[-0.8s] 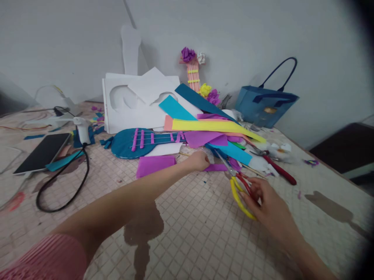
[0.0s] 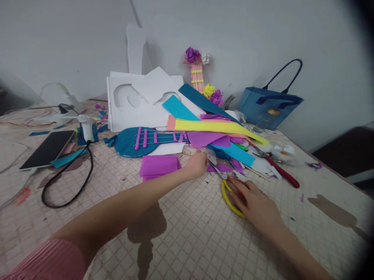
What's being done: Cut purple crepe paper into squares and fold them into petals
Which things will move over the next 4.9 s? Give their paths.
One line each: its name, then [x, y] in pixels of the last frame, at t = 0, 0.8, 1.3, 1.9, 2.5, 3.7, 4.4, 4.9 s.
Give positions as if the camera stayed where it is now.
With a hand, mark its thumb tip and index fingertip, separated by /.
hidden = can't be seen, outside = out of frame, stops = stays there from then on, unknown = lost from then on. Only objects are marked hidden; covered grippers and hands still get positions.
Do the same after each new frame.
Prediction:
purple crepe paper square: [160, 166] [160, 166] [160, 166] [163, 171] [162, 171] [162, 173] [153, 206] [150, 205]
left hand: [212, 164]/[209, 160] [192, 171]/[195, 168] [141, 164]/[146, 166] [151, 175]/[155, 173] [151, 173]/[155, 171] [158, 182]/[160, 184] [137, 217]/[141, 222] [134, 218]/[139, 223]
right hand: [234, 193]/[231, 179] [222, 183]/[220, 174] [174, 174]/[167, 171] [175, 174]/[171, 174] [176, 171]/[174, 174] [170, 180]/[164, 179] [171, 210]/[154, 211] [169, 216]/[161, 221]

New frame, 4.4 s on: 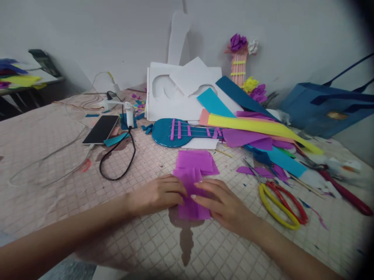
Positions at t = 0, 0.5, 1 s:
right hand: [210, 203]/[195, 201] [209, 209]/[202, 212] [199, 200]/[200, 206]

